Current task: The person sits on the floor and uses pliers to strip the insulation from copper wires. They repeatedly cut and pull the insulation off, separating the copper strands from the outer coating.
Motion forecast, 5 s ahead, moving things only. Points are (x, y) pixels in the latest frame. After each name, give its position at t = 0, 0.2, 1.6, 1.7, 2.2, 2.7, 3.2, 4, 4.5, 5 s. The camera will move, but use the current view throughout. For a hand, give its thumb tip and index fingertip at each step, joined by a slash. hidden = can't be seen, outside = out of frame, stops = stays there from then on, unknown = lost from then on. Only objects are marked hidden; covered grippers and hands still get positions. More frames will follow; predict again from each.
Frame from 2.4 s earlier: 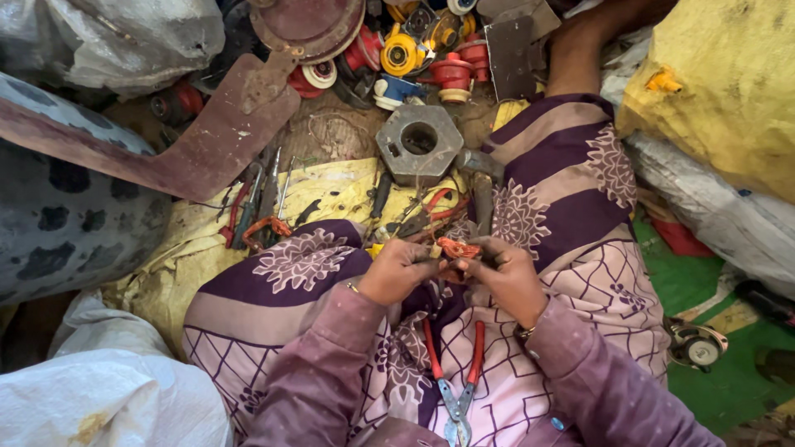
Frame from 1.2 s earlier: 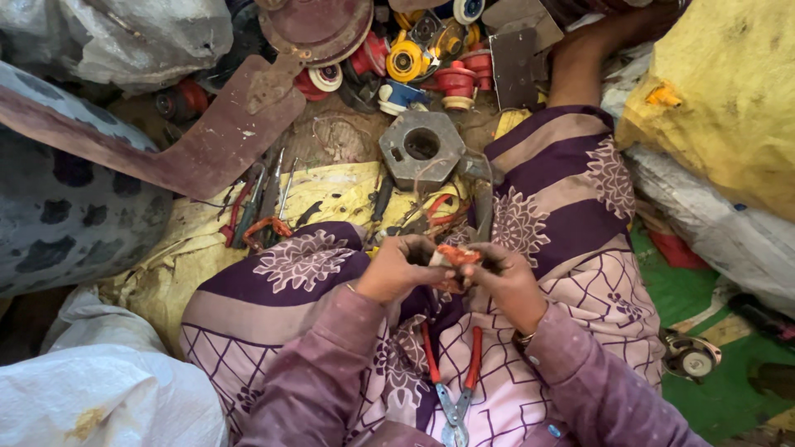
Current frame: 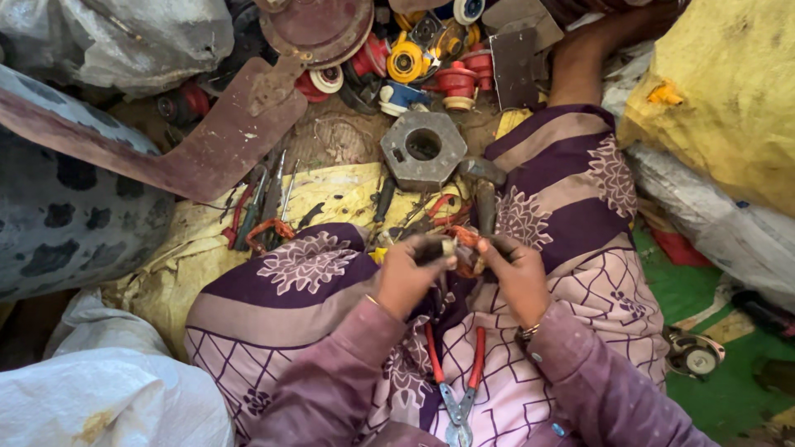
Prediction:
small cream plastic connector: (447, 248) (446, 252) (485, 252) (483, 250) hidden hidden hidden (482, 250) (478, 254) (476, 266)
left hand: (455, 261)/(450, 244) (448, 260)/(440, 239) (437, 252)/(443, 230) (436, 248)/(441, 228) (440, 254)/(448, 227) (454, 261)/(459, 234) (446, 249)/(453, 229) (446, 254)/(457, 234) (445, 251)/(452, 233) (451, 253)/(457, 238)
right hand: (479, 247)/(471, 247) (481, 246)/(471, 244) (502, 232)/(482, 236) (507, 231)/(482, 234) (476, 249)/(470, 235) (476, 250)/(479, 244) (485, 242)/(482, 241) (487, 246)/(477, 238) (487, 253)/(475, 243) (473, 263)/(459, 256)

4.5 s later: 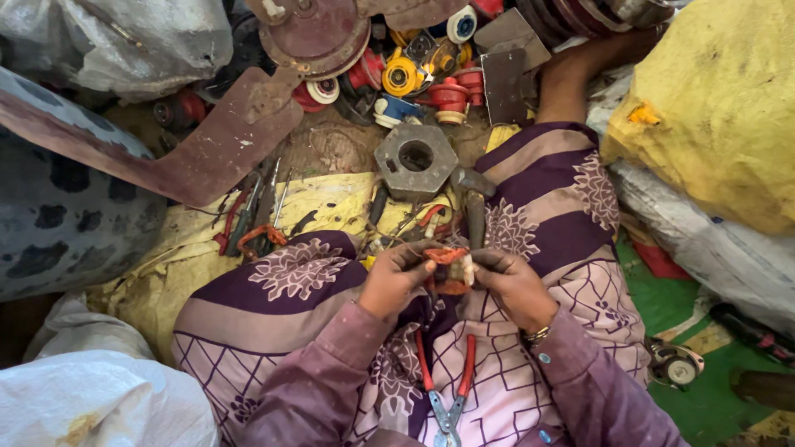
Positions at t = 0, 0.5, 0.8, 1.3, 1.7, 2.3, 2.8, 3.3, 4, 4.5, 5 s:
orange copper wire coil: (447, 269) (453, 270) (455, 262) (432, 265) (421, 261) (391, 242) (442, 235) (438, 251) (430, 282) (428, 290) (337, 266)
small cream plastic connector: (467, 268) (465, 280) hidden hidden hidden (531, 202) hidden hidden (501, 201) stops
left hand: (435, 265)/(441, 247) (441, 267)/(446, 252) (451, 275)/(446, 258) (449, 257)/(431, 258) (432, 236)/(419, 246) (367, 211)/(380, 217) (458, 261)/(443, 248) (508, 341)/(511, 330) (394, 286)/(416, 262) (407, 289)/(421, 261) (318, 267)/(338, 245)
right hand: (475, 267)/(464, 257) (462, 276)/(449, 270) (459, 273)/(463, 244) (449, 276)/(455, 268) (431, 283)/(433, 283) (484, 253)/(489, 222) (461, 253)/(445, 253) (487, 229)/(475, 241) (518, 252)/(500, 262) (507, 258)/(497, 259) (475, 367)/(466, 363)

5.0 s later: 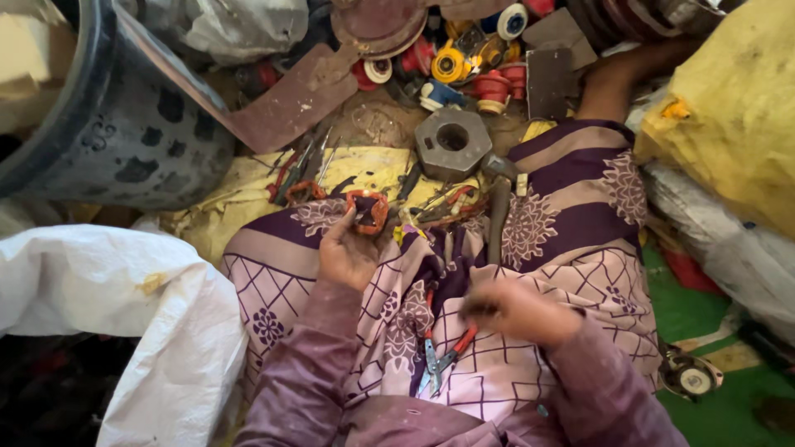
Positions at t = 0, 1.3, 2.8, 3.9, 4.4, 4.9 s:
orange copper wire coil: (366, 211) (381, 177) (432, 190) (410, 190) (382, 183) (441, 214)
red-handled pliers: (441, 351) (480, 232) (452, 260) (458, 248) (421, 278) (472, 249)
left hand: (350, 208)/(370, 195) (372, 183)/(367, 155) (424, 203)/(419, 175) (399, 189)/(404, 173) (376, 166)/(372, 171) (437, 217)/(439, 201)
right hand: (472, 319)/(465, 314) (468, 242)/(478, 260) (454, 259)/(433, 260) (454, 260)/(465, 268) (415, 289)/(421, 303) (478, 244)/(466, 260)

